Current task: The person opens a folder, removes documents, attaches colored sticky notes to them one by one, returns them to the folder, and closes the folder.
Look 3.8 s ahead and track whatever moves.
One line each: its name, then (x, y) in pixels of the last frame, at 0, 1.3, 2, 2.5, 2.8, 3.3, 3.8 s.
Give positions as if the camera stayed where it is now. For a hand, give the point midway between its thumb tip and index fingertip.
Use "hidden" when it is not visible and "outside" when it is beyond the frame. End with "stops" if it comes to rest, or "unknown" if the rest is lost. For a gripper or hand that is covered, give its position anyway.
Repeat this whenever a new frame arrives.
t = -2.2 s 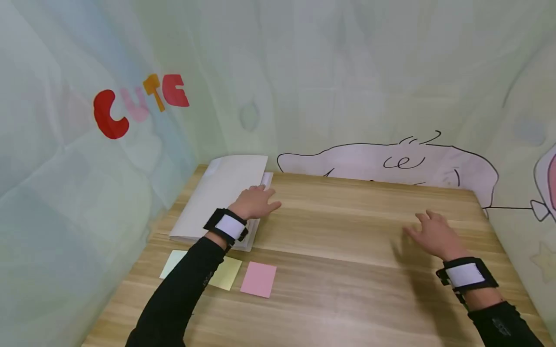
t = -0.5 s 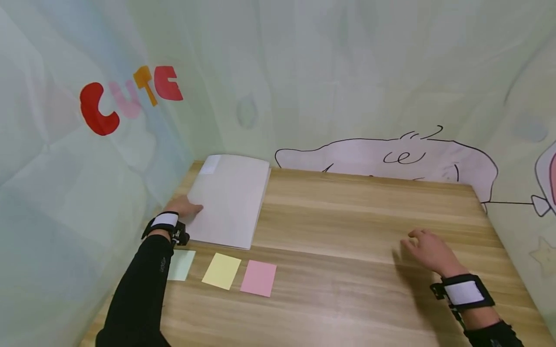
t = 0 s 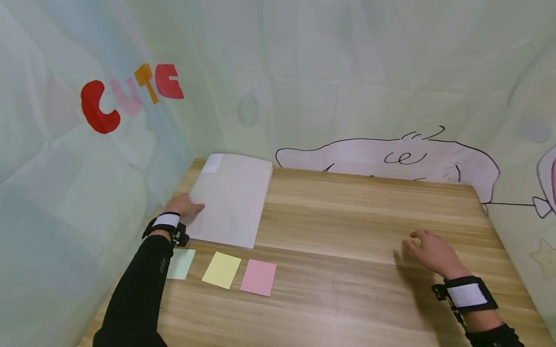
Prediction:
white clip folder: (229, 199) (256, 206) (278, 209) (296, 212) (304, 214) (317, 219) (337, 222)
left hand: (187, 202) (210, 206) (233, 211) (248, 212) (256, 214) (270, 218) (290, 221)
right hand: (395, 238) (393, 245) (391, 245) (393, 247) (394, 248) (387, 245) (376, 235)

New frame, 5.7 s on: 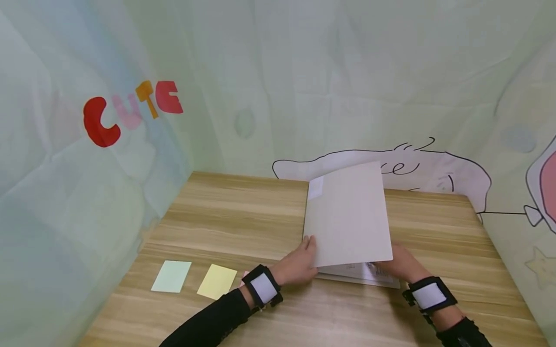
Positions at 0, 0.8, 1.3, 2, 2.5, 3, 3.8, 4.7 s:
white clip folder: (347, 220) (325, 214) (304, 223) (301, 222) (301, 225) (303, 228) (301, 226) (300, 208)
left hand: (304, 250) (293, 244) (267, 233) (218, 215) (221, 229) (233, 239) (275, 223) (303, 225)
right hand: (356, 248) (358, 260) (359, 259) (359, 260) (359, 261) (357, 258) stops

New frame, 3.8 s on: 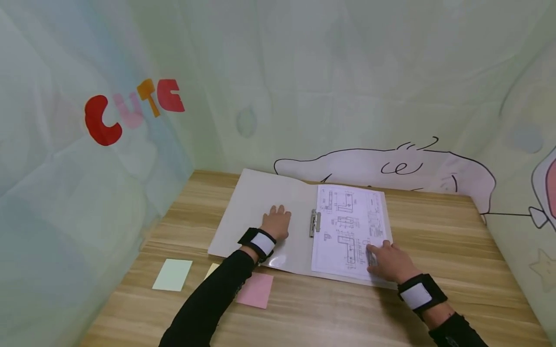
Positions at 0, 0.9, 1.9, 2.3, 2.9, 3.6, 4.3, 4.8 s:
white clip folder: (302, 226) (302, 207) (302, 209) (301, 210) (303, 213) (305, 219) stops
left hand: (277, 222) (304, 224) (300, 230) (302, 230) (303, 223) (307, 208) (305, 199) (306, 204)

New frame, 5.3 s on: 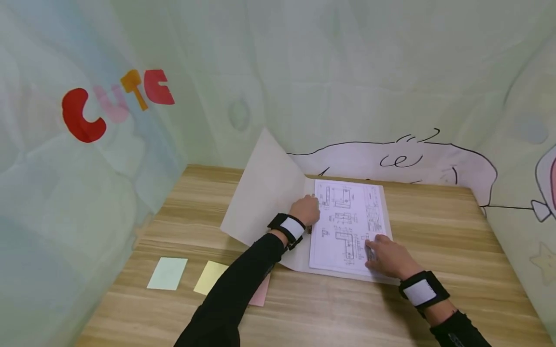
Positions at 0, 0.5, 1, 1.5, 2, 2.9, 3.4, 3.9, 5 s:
left hand: (305, 210) (309, 247) (295, 280) (272, 266) (267, 241) (273, 224) (273, 226) (272, 226) (267, 226)

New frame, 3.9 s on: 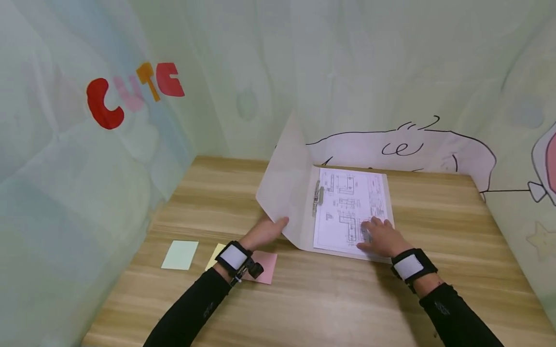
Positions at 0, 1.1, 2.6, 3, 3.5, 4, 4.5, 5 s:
white clip folder: (308, 200) (306, 199) (288, 205) (270, 200) (246, 189) (226, 189) (214, 186) (207, 185)
stack of technical drawings: (352, 211) (352, 211) (367, 212) (370, 212) stops
left hand: (278, 211) (273, 211) (241, 203) (220, 200) (196, 201) (172, 199) (159, 194) (150, 194)
right hand: (348, 234) (350, 234) (365, 236) stops

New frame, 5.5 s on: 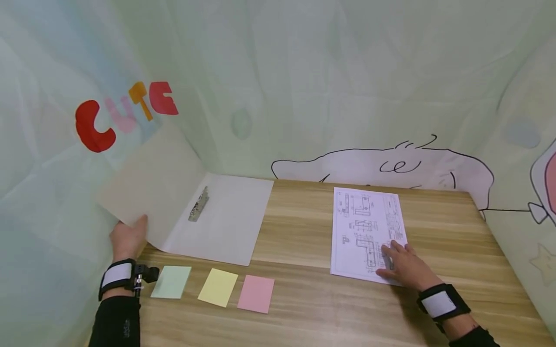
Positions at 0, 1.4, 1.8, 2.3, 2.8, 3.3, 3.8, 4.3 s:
stack of technical drawings: (368, 234) (363, 232) (361, 236) (356, 240) stops
pink sticky note pad: (255, 294) (255, 294) (259, 297) (279, 274) (313, 262) (334, 254) (339, 253) (339, 254)
left hand: (132, 216) (249, 286) (252, 284) (275, 260) (307, 249) (324, 239) (328, 252) (327, 257)
right hand: (367, 260) (364, 267) (365, 270) (361, 275) (346, 270) (329, 267) stops

